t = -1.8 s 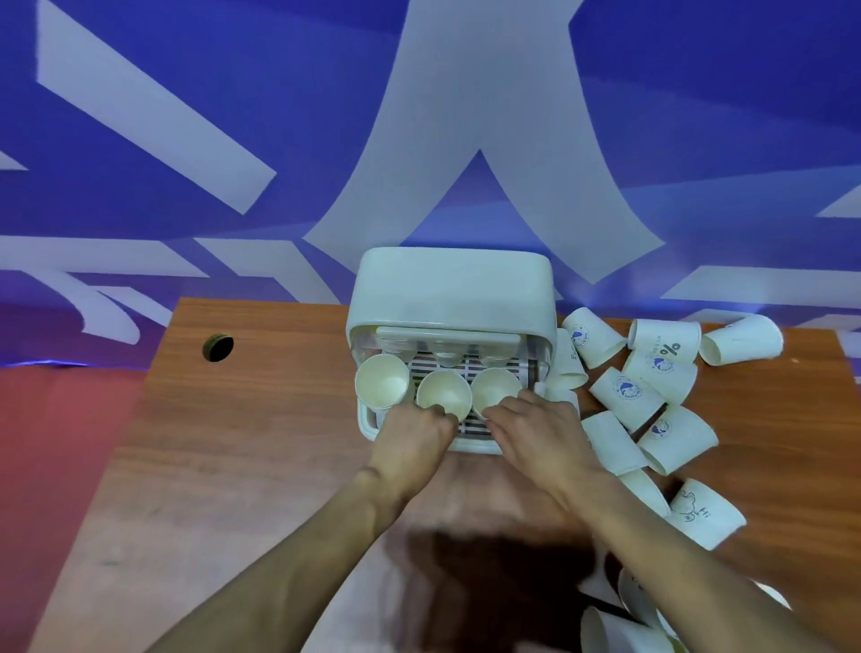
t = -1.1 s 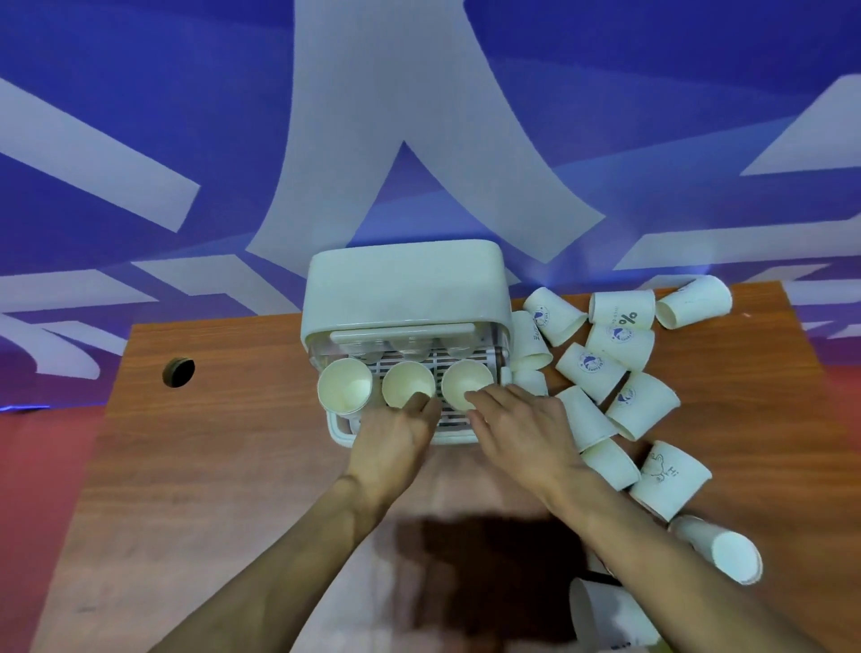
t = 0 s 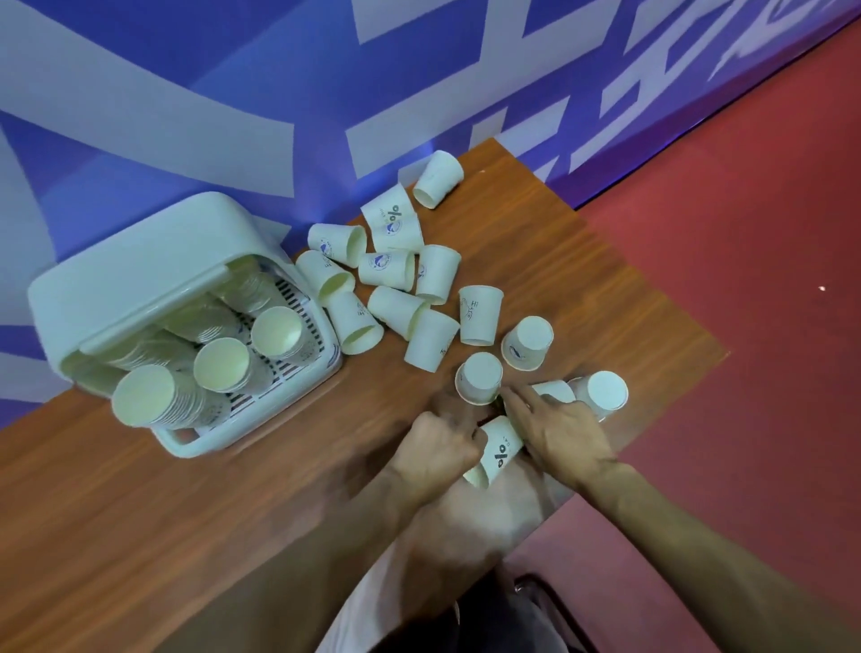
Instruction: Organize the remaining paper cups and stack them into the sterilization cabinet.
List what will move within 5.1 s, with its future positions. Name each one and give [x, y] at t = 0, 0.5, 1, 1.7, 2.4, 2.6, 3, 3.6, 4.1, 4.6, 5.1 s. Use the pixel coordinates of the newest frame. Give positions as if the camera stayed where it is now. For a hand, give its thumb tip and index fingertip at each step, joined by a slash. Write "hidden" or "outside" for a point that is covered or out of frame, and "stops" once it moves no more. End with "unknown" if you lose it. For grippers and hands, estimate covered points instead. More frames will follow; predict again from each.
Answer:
white paper cup with percent sign: [494, 451] [407, 449] [384, 432] [149, 378] [165, 354] [181, 357] [216, 364] [216, 367] [221, 372] stops
white paper cup: [553, 394] [474, 433] [452, 429] [255, 318] [257, 322] [263, 323] [268, 329] stops
white paper cup with black print: [479, 377] [479, 377] [479, 377] [479, 377] [479, 377] [479, 377] [479, 377] hidden hidden [490, 382] [491, 395]
white paper cup with black doodle: [600, 394] [600, 394] [600, 394] [600, 394] [600, 394] [600, 394] [600, 394] [600, 394] [600, 394] [590, 399] [544, 423]
left hand: [423, 471]/[443, 459] [386, 439]/[385, 429] [364, 474]/[381, 458] [159, 467]/[154, 450] [156, 458]/[169, 423] [173, 425]/[190, 402] [210, 402]/[228, 394] [225, 395]/[233, 390] [346, 372]/[346, 381] [487, 390]/[498, 335] [489, 432]/[491, 395]
right hand: [530, 429]/[511, 391] [468, 466]/[484, 435] [463, 454]/[473, 462] [274, 347]/[272, 347] [275, 346]/[271, 345] [277, 350]/[276, 346] [279, 354]/[280, 355] [286, 361]/[271, 354] [421, 361]/[408, 349] [599, 411]/[605, 371] [540, 464]/[562, 416]

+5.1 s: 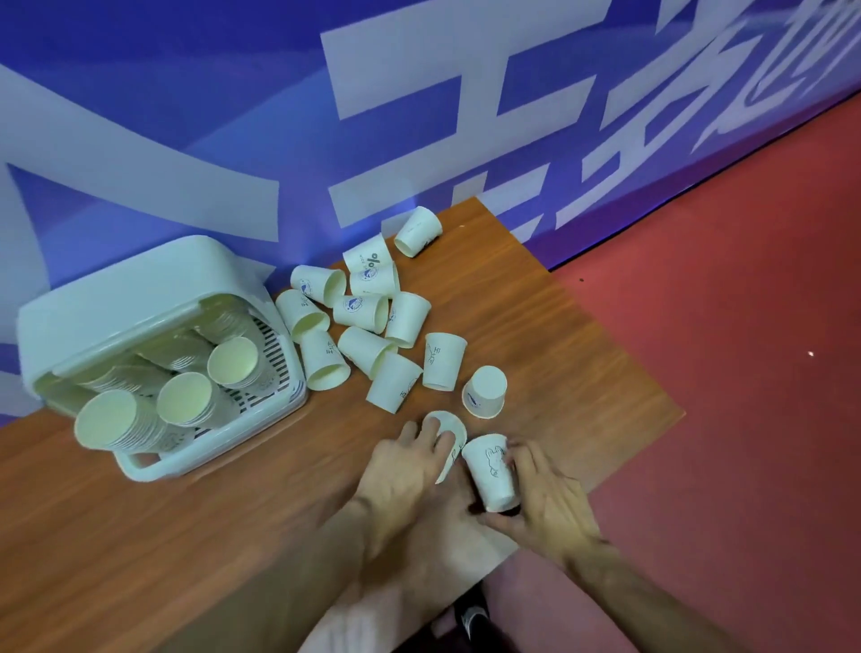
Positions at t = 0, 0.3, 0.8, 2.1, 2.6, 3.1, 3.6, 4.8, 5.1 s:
white paper cup with black print: [445, 440] [440, 465] [303, 411] [176, 392] [195, 399] stops
white paper cup with black doodle: [492, 473] [474, 504] [344, 416] [205, 352] [231, 366] [241, 366] stops
white paper cup with small drawing: [393, 382] [393, 382] [393, 382] [393, 382] [393, 382] [393, 382] [393, 382] [351, 398] [315, 409]
white paper cup with cartoon drawing: [443, 361] [443, 361] [443, 361] [443, 361] [443, 361] [443, 361] [443, 361] [415, 388] [376, 388]
left hand: [434, 478]/[439, 440] [436, 464]/[431, 423] [301, 429]/[291, 434] [170, 419]/[169, 430] [191, 413]/[189, 430] [195, 411]/[197, 425] [197, 399]/[198, 394] [343, 425]/[355, 416] [313, 433]/[311, 437]
right hand: [477, 514]/[506, 466] [467, 490]/[462, 464] [352, 428]/[359, 423] [234, 367]/[229, 369] [235, 385]/[237, 385] [255, 400]/[259, 397] [272, 369]/[256, 349] [418, 396]/[423, 393] [388, 409]/[399, 407]

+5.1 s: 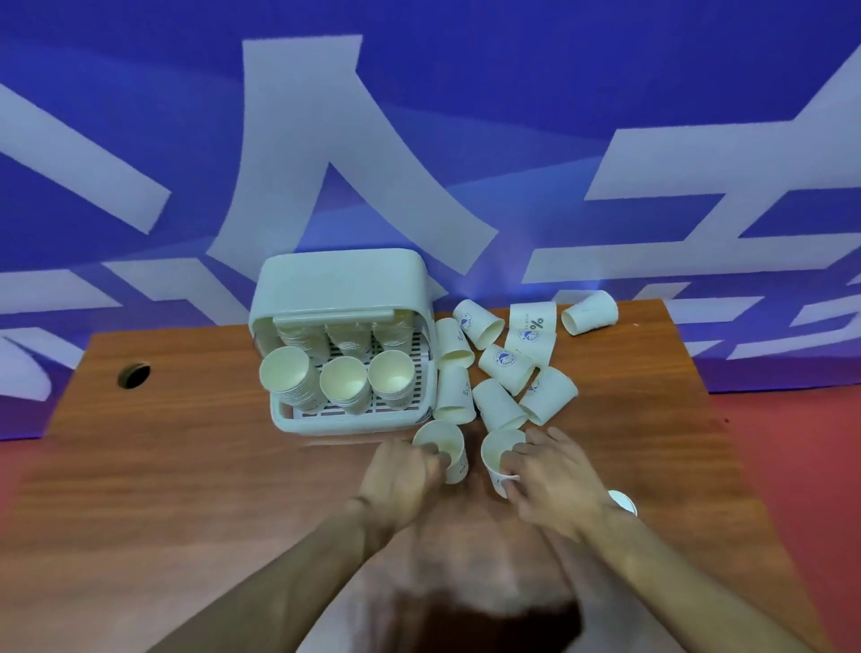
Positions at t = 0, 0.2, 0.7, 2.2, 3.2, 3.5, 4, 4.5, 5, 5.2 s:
white paper cup with small drawing: [441, 448] [397, 419] [307, 349] [337, 369] [341, 376] [341, 376] [341, 376] [341, 376] [341, 376] hidden
white paper cup with cartoon drawing: [504, 459] [468, 430] [389, 346] [391, 368] [391, 368] [391, 368] [391, 368] [391, 368] [391, 368] hidden
white paper cup: [498, 407] [498, 407] [498, 407] [498, 407] [498, 407] [503, 405] [508, 467] [479, 459] [385, 398] [340, 373]
white paper cup with blue logo: [622, 505] [622, 505] [622, 505] [622, 505] [587, 503] [590, 502] [560, 516] [554, 508] [437, 377] [400, 357]
left hand: [433, 472]/[428, 474] [398, 454]/[387, 455] [299, 399]/[290, 400] [316, 400]/[335, 396] [510, 430]/[511, 409] [502, 411]/[501, 410] [512, 463]/[498, 445] [458, 491]/[469, 488] [354, 436]/[369, 439] [312, 418]/[328, 422]
right hand: [512, 489]/[522, 493] [470, 449]/[476, 444] [399, 371]/[397, 372] [379, 384]/[389, 397] [573, 497]/[597, 477] [573, 505]/[595, 481] [553, 511]/[557, 468] [557, 509]/[564, 507] [443, 407]/[443, 408] [413, 390]/[409, 386]

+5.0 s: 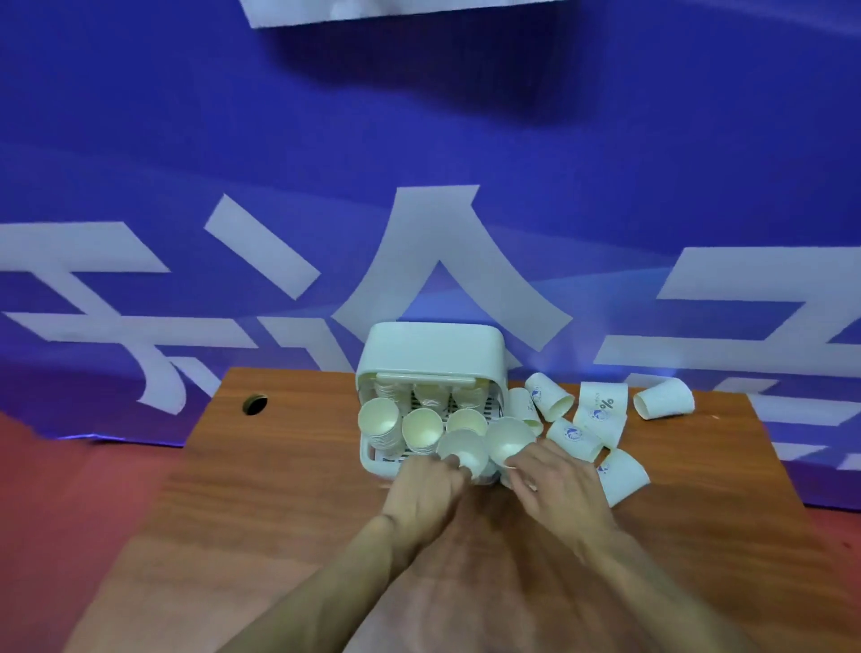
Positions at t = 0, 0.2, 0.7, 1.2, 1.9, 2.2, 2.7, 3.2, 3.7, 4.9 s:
white paper cup: [463, 455] [428, 428] [418, 420] [422, 425] [423, 427] [421, 425] [421, 425] [421, 425] [421, 425] hidden
white paper cup with blue logo: [510, 443] [477, 419] [466, 417] [458, 420] [464, 427] [464, 427] [464, 427] [464, 427] [464, 427] hidden
white paper cup with blue logo: [574, 440] [574, 440] [574, 440] [574, 440] [574, 440] [574, 440] [574, 440] [572, 434] [597, 461] [415, 400]
white paper cup with blue logo: [620, 477] [620, 477] [620, 477] [620, 477] [620, 477] [620, 477] [615, 475] [602, 487] [649, 494] [469, 411]
left hand: [436, 484]/[447, 489] [403, 463]/[416, 468] [382, 444]/[396, 453] [390, 443]/[410, 445] [396, 441]/[411, 451] [438, 456]/[432, 452] [568, 454]/[580, 453] [572, 451]/[573, 457] [576, 471]/[582, 479] [385, 430]/[391, 436]
right hand: [513, 471]/[513, 472] [487, 452]/[485, 447] [478, 449]/[474, 446] [459, 439]/[462, 446] [461, 439]/[461, 444] [489, 442]/[482, 431] [636, 480]/[641, 455] [629, 477]/[625, 461] [659, 517]/[662, 515] [473, 437]/[470, 436]

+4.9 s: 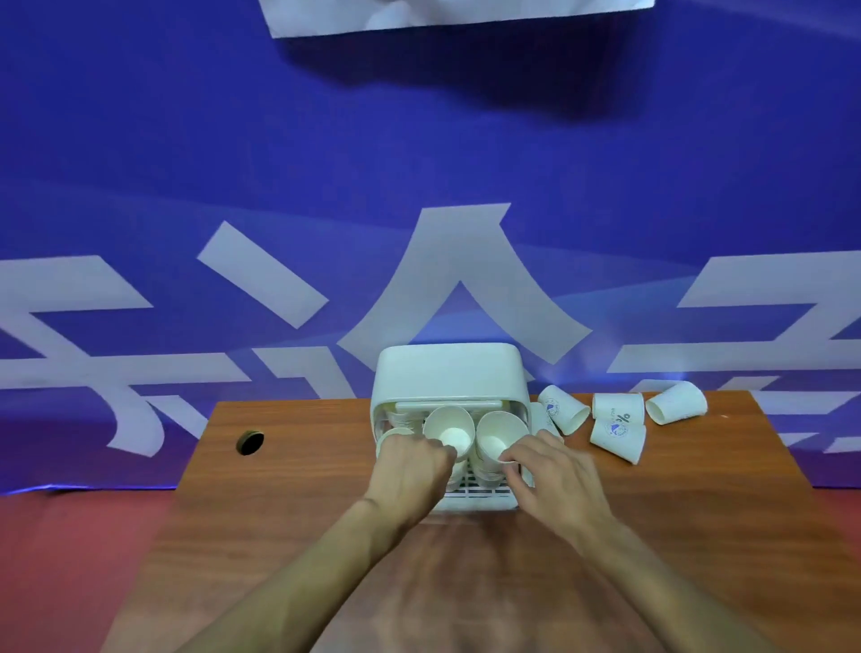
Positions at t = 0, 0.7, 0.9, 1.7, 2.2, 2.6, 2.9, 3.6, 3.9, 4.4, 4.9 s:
white paper cup with blue logo: [448, 432] [439, 444] [440, 446] [446, 453] [445, 450] [445, 450] [445, 450] [445, 450] [445, 450] [445, 450] hidden
white paper cup with blue logo: [502, 438] [486, 441] [486, 441] [488, 451] [492, 450] [492, 450] [492, 450] [492, 450] [492, 450] [492, 450] hidden
white paper cup with blue logo: [619, 438] [619, 438] [619, 438] [619, 438] [619, 438] [619, 438] [616, 430] [622, 443] [620, 444] [548, 453] [484, 434]
white paper cup: [677, 403] [677, 403] [677, 403] [677, 403] [677, 403] [677, 403] [677, 403] [692, 431] [686, 437] [652, 445] [547, 427]
left hand: [422, 470]/[432, 476] [403, 499]/[409, 496] [407, 479]/[419, 484] [426, 479]/[438, 480] [443, 486]/[457, 476] [601, 474]/[616, 468] [637, 448]/[661, 444] [624, 456]/[629, 457] [631, 461]/[626, 463] [541, 485]/[545, 483] [466, 497]/[477, 487]
right hand: [514, 467]/[511, 467] [492, 470]/[490, 468] [488, 470]/[485, 468] [481, 466]/[482, 474] [521, 462]/[519, 451] [697, 437]/[690, 420] [708, 423]/[711, 401] [701, 445]/[693, 443] [700, 449]/[688, 448] [660, 460]/[655, 461] [560, 458]/[562, 460]

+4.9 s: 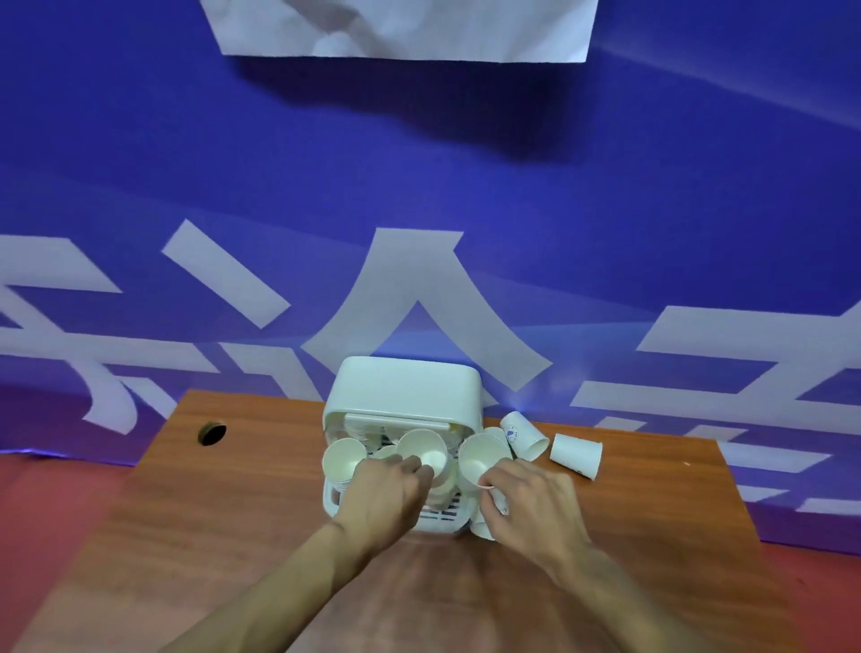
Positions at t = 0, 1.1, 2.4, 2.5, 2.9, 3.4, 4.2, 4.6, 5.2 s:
white paper cup with blue logo: [422, 456] [394, 465] [395, 464] [395, 464] [395, 464] [395, 464] [395, 464] hidden hidden
white paper cup: [484, 458] [438, 472] [437, 468] [437, 468] [437, 468] [437, 468] [437, 468] hidden hidden
white paper cup with black writing: [484, 520] [484, 520] [484, 520] [493, 492] [520, 527] [535, 528] [458, 474] [390, 466] [402, 472]
white paper cup with percent sign: [576, 455] [576, 455] [576, 455] [574, 457] [571, 473] [581, 490] [525, 451] [459, 470] [449, 480]
left hand: [392, 519]/[401, 511] [367, 489]/[385, 491] [485, 526]/[501, 522] [494, 511]/[508, 510] [491, 505]/[504, 504] [532, 541]/[531, 519] [445, 513]/[437, 512] [359, 511]/[353, 512] [359, 489]/[377, 492]
right hand: [490, 491]/[491, 493] [433, 486]/[437, 494] [587, 479]/[597, 454] [581, 470]/[599, 449] [590, 461]/[598, 456] [590, 514]/[590, 509] [531, 475]/[531, 478] [456, 498]/[454, 501] [435, 501]/[442, 501]

